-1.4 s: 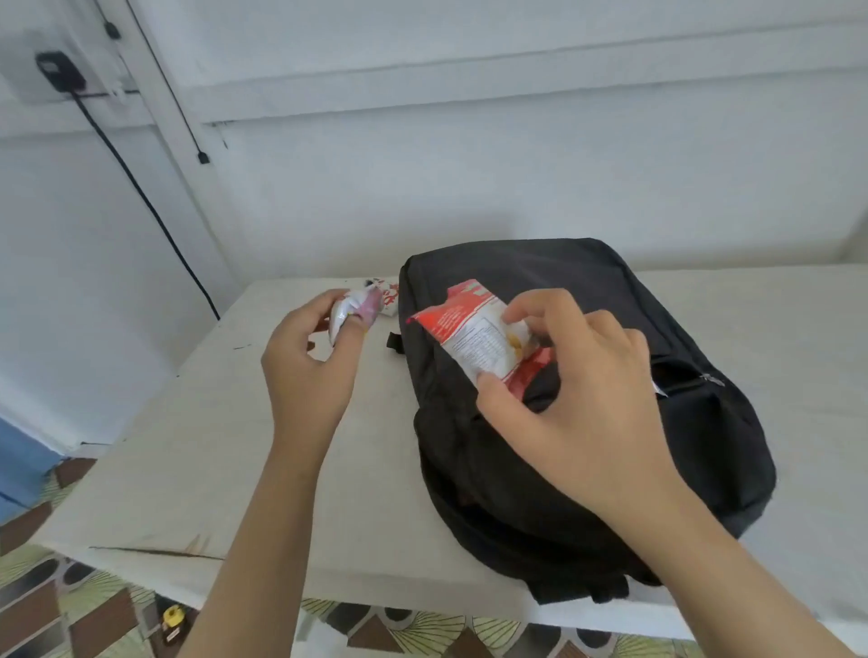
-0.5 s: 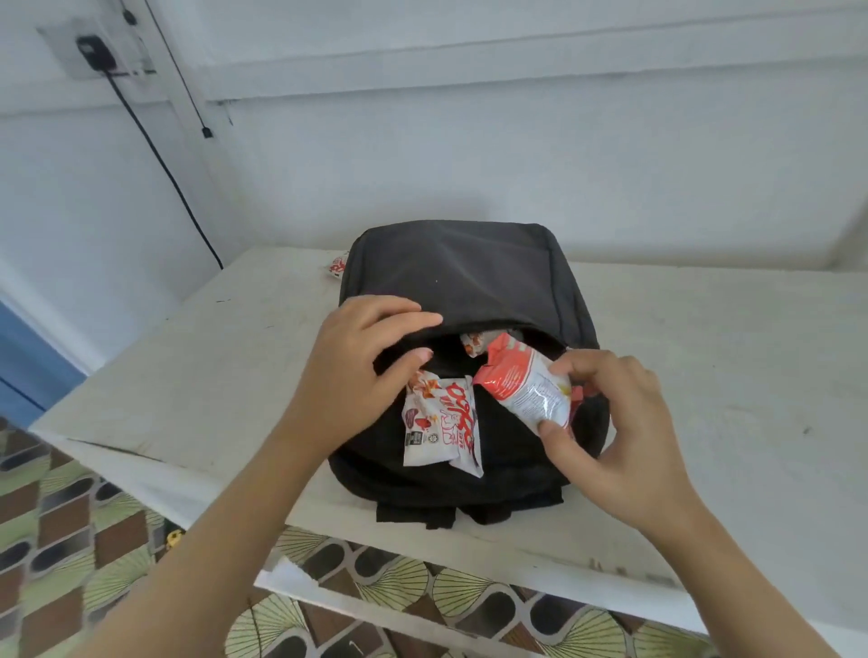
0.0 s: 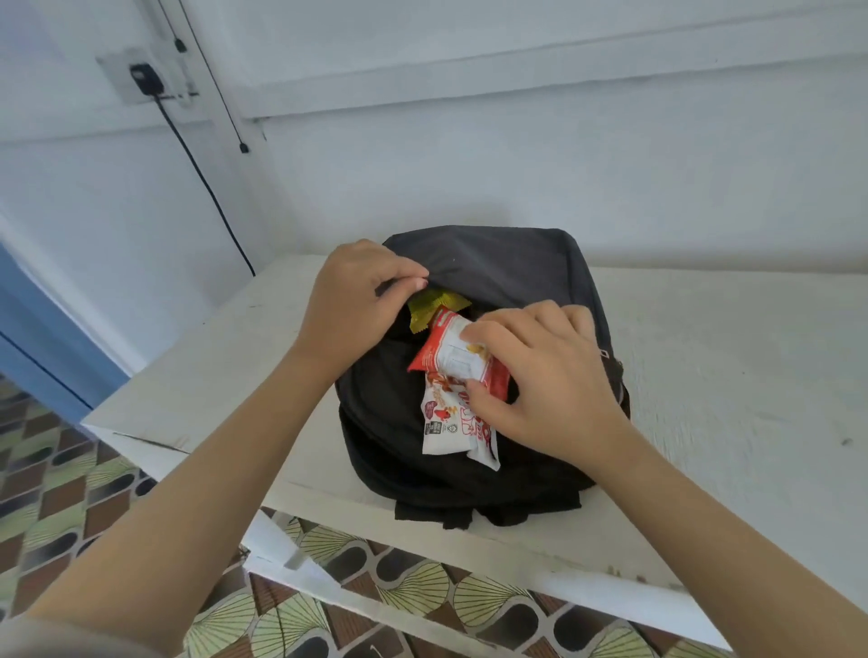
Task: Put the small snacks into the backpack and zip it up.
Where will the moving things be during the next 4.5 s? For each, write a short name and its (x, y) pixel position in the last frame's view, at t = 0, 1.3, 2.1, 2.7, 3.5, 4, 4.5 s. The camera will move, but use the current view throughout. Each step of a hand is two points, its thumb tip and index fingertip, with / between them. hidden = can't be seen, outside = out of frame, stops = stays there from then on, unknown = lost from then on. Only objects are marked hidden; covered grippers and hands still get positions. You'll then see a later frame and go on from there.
red and silver snack packet: (458, 353) (442, 340) stops
white snack packet with red lettering: (457, 423) (485, 383) (506, 330) (502, 334) hidden hidden hidden
white snack packet with red lettering: (360, 272) (360, 272) (360, 272) (360, 272) (351, 269) (366, 274) (334, 283)
left hand: (415, 271)/(424, 267) (471, 291)/(474, 281) (467, 252)/(475, 237) (462, 271)/(470, 248) (278, 358)/(277, 355) (271, 363)/(278, 345) (275, 362)/(277, 342)
right hand: (461, 380)/(468, 339) (495, 378)/(484, 390) (489, 305)/(536, 234) (517, 329)/(557, 232) (329, 262)/(338, 249) (363, 272)/(378, 277) (315, 273)/(332, 277)

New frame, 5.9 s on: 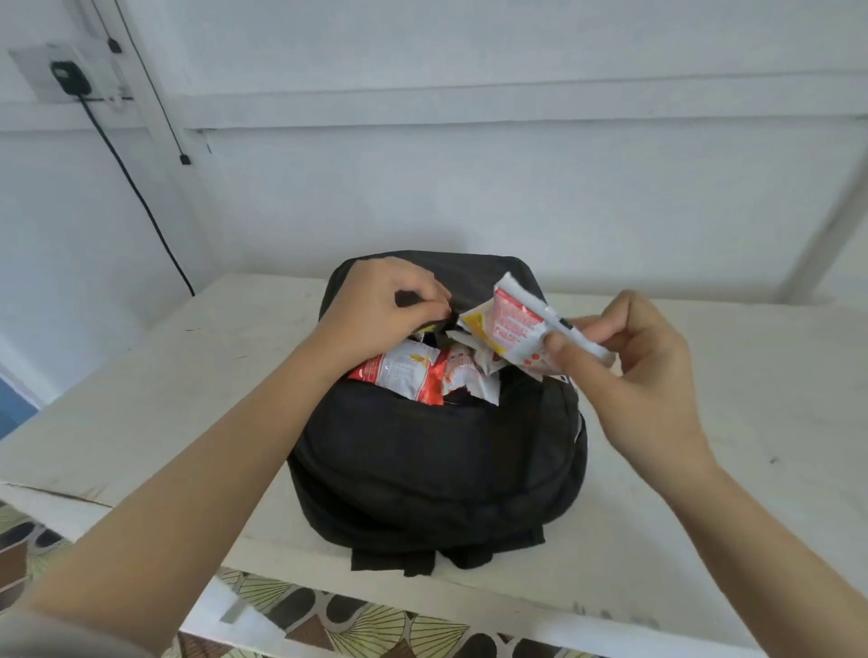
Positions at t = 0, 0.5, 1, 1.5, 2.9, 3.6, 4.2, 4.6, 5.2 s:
black backpack: (438, 410) (433, 407) (434, 407) (439, 409) (443, 403) (434, 394) (427, 396) (425, 397) (433, 400)
white snack packet with red lettering: (526, 330) (439, 342) (433, 349) (448, 345) hidden hidden hidden hidden hidden
left hand: (443, 304)/(447, 302) (446, 267)/(451, 271) (445, 278)/(450, 277) (443, 317)/(452, 293) (443, 375)/(448, 288) (530, 401)/(500, 421) (548, 373)/(553, 418) (544, 381)/(549, 408) (477, 388)/(472, 419)
right hand: (544, 335)/(586, 352) (441, 352)/(456, 359) (438, 341)/(453, 264) (448, 332)/(484, 235) (474, 381)/(518, 268) (570, 388)/(566, 371) (572, 395)/(574, 407) (576, 397)/(564, 365) (549, 372)/(535, 366)

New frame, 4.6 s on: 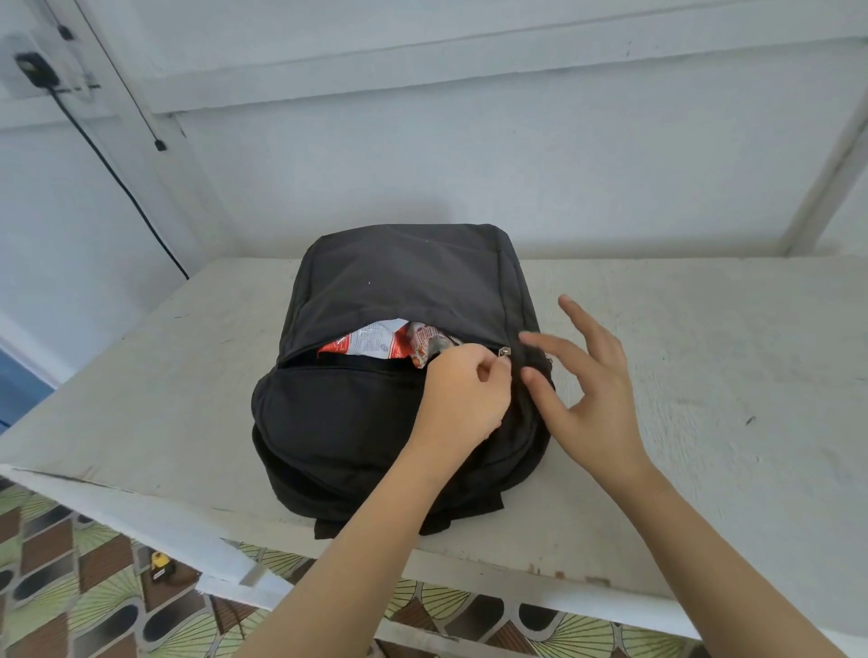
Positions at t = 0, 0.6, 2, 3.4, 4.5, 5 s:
black backpack: (403, 372) (407, 369) (414, 372) (396, 375) (355, 388) (335, 391)
left hand: (501, 350)/(506, 378) (430, 360)/(420, 391) (323, 332)/(338, 310) (519, 382)/(527, 352) (377, 536)/(387, 555) (248, 509)/(248, 528)
right hand: (527, 366)/(518, 333) (504, 341)/(494, 335) (553, 357)/(536, 312) (399, 558)/(412, 567) (404, 550)/(406, 493) (364, 519)/(376, 479)

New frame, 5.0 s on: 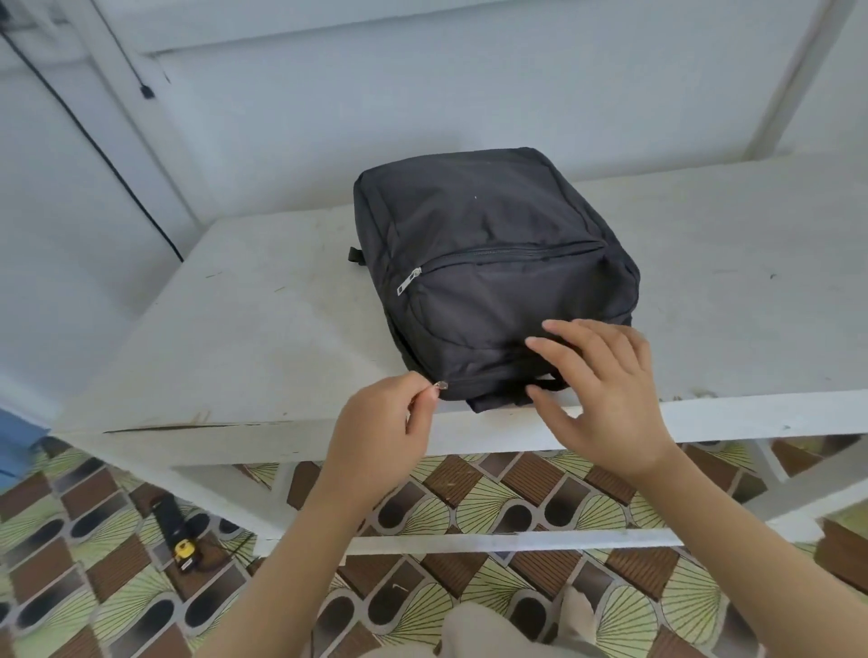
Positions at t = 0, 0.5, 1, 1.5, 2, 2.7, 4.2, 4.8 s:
black backpack: (491, 271) (493, 271) (492, 275) (491, 275) (494, 235) (528, 65) (477, 114) (503, 34)
left hand: (430, 385)/(430, 403) (362, 321)/(365, 334) (345, 293)/(361, 266) (463, 374)/(477, 297) (406, 269)/(457, 196) outside (460, 87)/(437, 60) (381, 43)/(370, 7)
right hand: (531, 375)/(533, 342) (539, 370)/(533, 368) (539, 386)/(537, 363) (608, 370)/(619, 268) (623, 252)/(611, 211) outside (518, 72)/(551, 4) outside

